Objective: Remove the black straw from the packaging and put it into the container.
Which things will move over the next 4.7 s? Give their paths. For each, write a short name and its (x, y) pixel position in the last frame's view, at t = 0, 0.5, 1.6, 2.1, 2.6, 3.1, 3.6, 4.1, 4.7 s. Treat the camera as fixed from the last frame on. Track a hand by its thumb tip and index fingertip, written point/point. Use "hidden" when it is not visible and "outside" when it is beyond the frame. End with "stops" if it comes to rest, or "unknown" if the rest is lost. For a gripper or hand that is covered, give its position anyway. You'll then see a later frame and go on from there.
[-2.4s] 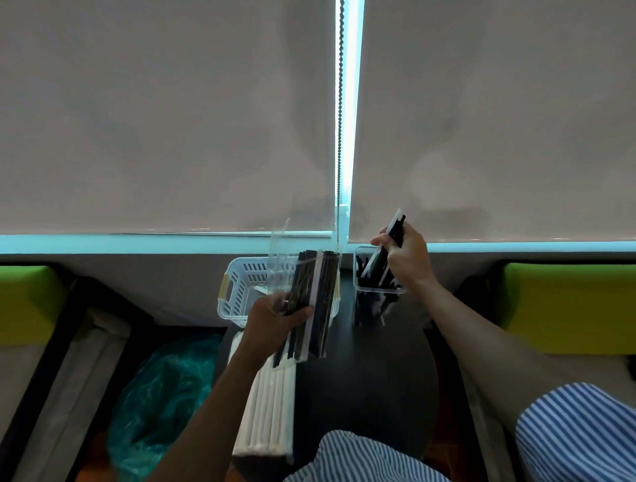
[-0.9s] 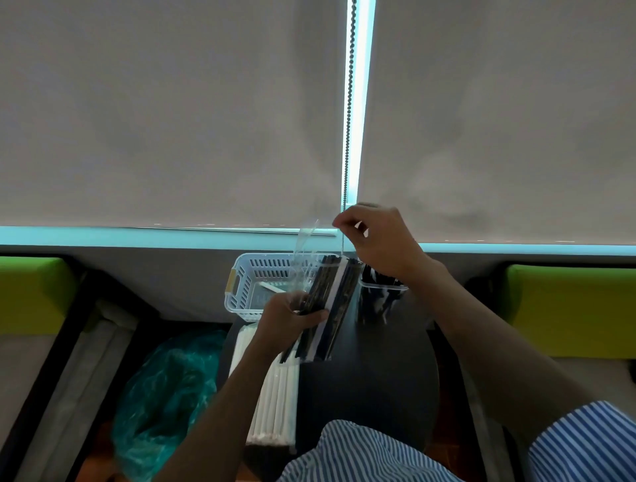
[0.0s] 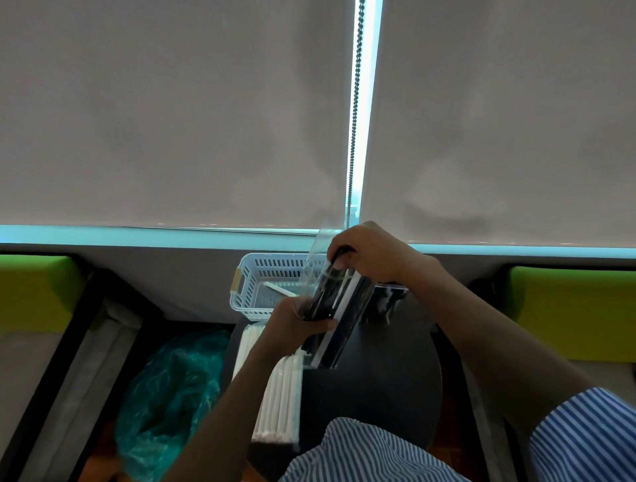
clear plastic straw packaging: (331, 302) (331, 299) (335, 299) (330, 299) (317, 301) (309, 299) (310, 299) (313, 299) (318, 297)
bunch of black straws: (323, 296) (325, 292) (330, 277) (337, 255) (365, 204) (420, 184) (400, 244) (387, 269) hidden
left hand: (333, 323)/(331, 318) (332, 320)/(331, 316) (334, 322)/(335, 317) (331, 320)/(330, 317) (321, 325)/(321, 317) (314, 322)/(315, 317) (313, 324)/(315, 317) (316, 323)/(316, 316) (323, 315)/(322, 311)
right hand: (342, 258)/(332, 260) (329, 271)/(327, 256) (329, 255)/(321, 251) (345, 224)/(336, 224) (373, 173)/(367, 170) (430, 155)/(425, 152) (408, 217)/(404, 216) (387, 258)/(383, 260) (375, 247)/(375, 231)

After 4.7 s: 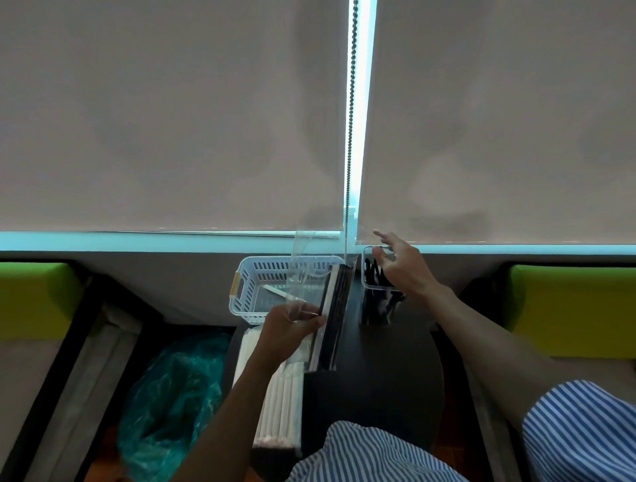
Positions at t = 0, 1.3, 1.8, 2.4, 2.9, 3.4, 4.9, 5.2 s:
clear plastic straw packaging: (317, 301) (304, 278) (311, 268) (321, 286) (323, 288) (325, 290) (330, 297) (330, 299)
bunch of black and white straws: hidden hidden hidden (314, 296) (320, 294) (322, 287) (332, 259) (337, 248)
left hand: (323, 320)/(321, 315) (318, 295)/(319, 291) (320, 286)/(315, 273) (324, 303)/(320, 282) (328, 306)/(325, 289) (329, 309)/(329, 295) (336, 312)/(332, 306) (334, 313)/(332, 306)
right hand: (374, 250)/(373, 233) (342, 257)/(334, 264) (332, 265)/(333, 272) (320, 205)/(311, 204) (315, 261)/(314, 255) (323, 246)/(322, 242) (340, 216)/(330, 221) (347, 207)/(335, 207)

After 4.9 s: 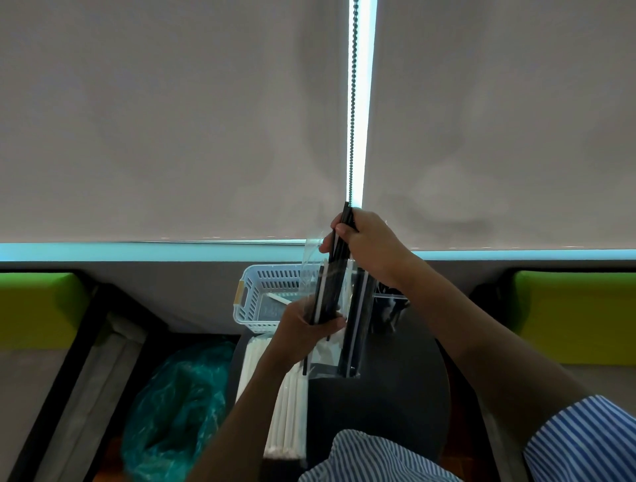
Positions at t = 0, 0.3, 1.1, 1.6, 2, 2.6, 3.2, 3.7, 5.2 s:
clear plastic straw packaging: (334, 306) (334, 307) (334, 310) (326, 314) (317, 319) (308, 312) (312, 312) (315, 313) (322, 312)
bunch of black and white straws: (335, 268) (340, 257) (344, 249) (362, 216) (388, 176) (396, 252) (393, 267) (387, 275) hidden
bunch of black and white straws: (358, 321) (358, 322) (356, 327) (347, 334) (337, 338) (329, 328) (332, 330) (334, 330) (339, 328)
left hand: (340, 321)/(336, 315) (338, 322)/(336, 314) (337, 324)/(334, 320) (332, 332)/(328, 328) (324, 337)/(320, 331) (314, 328)/(311, 321) (319, 330)/(315, 324) (320, 329)/(317, 323) (327, 328)/(322, 322)
right hand: (343, 225)/(333, 230) (349, 216)/(337, 216) (350, 214)/(343, 211) (372, 178)/(369, 173) (399, 145)/(398, 137) (398, 230)/(394, 229) (391, 251)/(387, 250) (382, 252)/(382, 261) (387, 275)/(373, 269)

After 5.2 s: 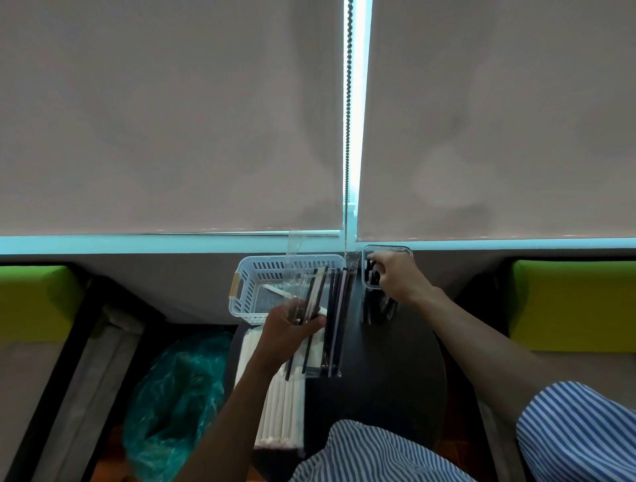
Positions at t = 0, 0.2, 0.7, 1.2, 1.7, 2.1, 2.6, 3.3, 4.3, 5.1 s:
clear plastic straw packaging: (318, 305) (319, 306) (323, 308) (326, 309) (330, 312) (330, 312) (332, 318) (329, 319) (330, 311) (331, 311)
bunch of black and white straws: (309, 316) (310, 317) (314, 314) (317, 317) (315, 319) (314, 318) (314, 320) (311, 324) (321, 295) (342, 254)
bunch of black and white straws: (336, 321) (337, 322) (339, 326) (343, 328) (349, 334) (349, 334) (353, 345) (345, 347) (347, 335) (346, 332)
left hand: (323, 321)/(318, 315) (324, 321)/(319, 316) (326, 321)/(324, 316) (330, 325)/(324, 321) (332, 329)/(328, 322) (331, 326)/(328, 322) (332, 331)/(329, 325) (329, 335)/(327, 330) (331, 323)/(324, 322) (331, 323)/(325, 320)
right hand: (385, 267)/(370, 260) (375, 226)/(367, 223) (342, 270)/(328, 265) (356, 264)/(338, 272) (348, 276)/(338, 274) (337, 265)/(323, 263) (342, 290)/(336, 285) (334, 295)/(314, 281) (322, 265)/(334, 265) (358, 209)/(352, 206)

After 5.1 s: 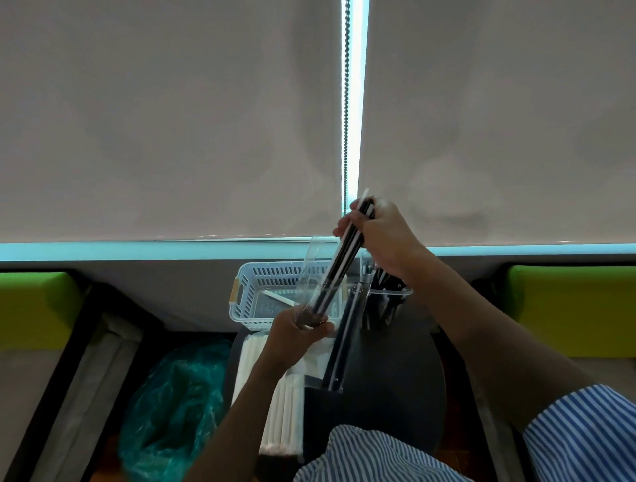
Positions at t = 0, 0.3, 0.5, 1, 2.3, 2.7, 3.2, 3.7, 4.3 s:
clear plastic straw packaging: (330, 315) (318, 313) (315, 313) (313, 314) (315, 310) (316, 307) (317, 299) (308, 279) (307, 231)
bunch of black and white straws: (341, 258) (368, 210) (394, 188) (394, 246) hidden hidden hidden hidden hidden
bunch of black and white straws: (345, 336) (336, 334) (334, 333) (333, 333) (336, 327) (338, 323) (338, 314) (338, 295) (320, 255)
left hand: (330, 327)/(324, 324) (323, 327)/(318, 323) (320, 325)/(315, 323) (317, 326)/(313, 322) (319, 321)/(313, 318) (319, 318)/(314, 315) (320, 308)/(315, 305) (297, 288)/(288, 287) (264, 268)/(271, 281)
right hand: (356, 215)/(351, 211) (382, 172)/(380, 168) (410, 156)/(404, 151) (400, 218)/(397, 216) (380, 264)/(365, 255) (394, 283)/(377, 277) (351, 242)/(350, 231) (347, 238)/(346, 242) (344, 212)/(348, 215)

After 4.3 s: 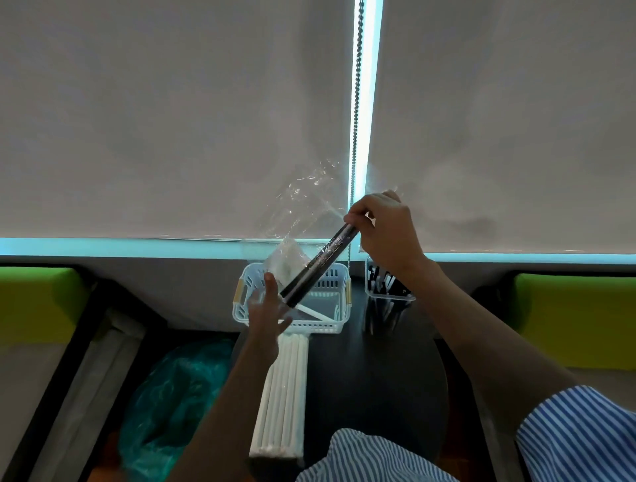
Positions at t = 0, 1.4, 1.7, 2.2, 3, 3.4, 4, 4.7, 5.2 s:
clear plastic straw packaging: (313, 234) (315, 251) (317, 251) (324, 264) (323, 275) (322, 271) (281, 273) stops
bunch of black and white straws: (326, 258) (310, 282) (314, 279) (322, 291) (322, 283) (330, 276) (384, 215) (412, 239) (405, 261)
left hand: (269, 270)/(276, 283) (273, 287)/(277, 280) (275, 288)/(283, 279) (275, 287)/(279, 290) (280, 292)/(287, 295) (278, 295)/(288, 298) (246, 311)/(251, 314) stops
right hand: (351, 216)/(355, 220) (352, 268)/(347, 263) (349, 282)/(338, 272) (349, 290)/(344, 294) (339, 285)/(327, 264) (351, 245)/(342, 251) (401, 189)/(398, 187) (430, 219)/(431, 214) (413, 239)/(409, 236)

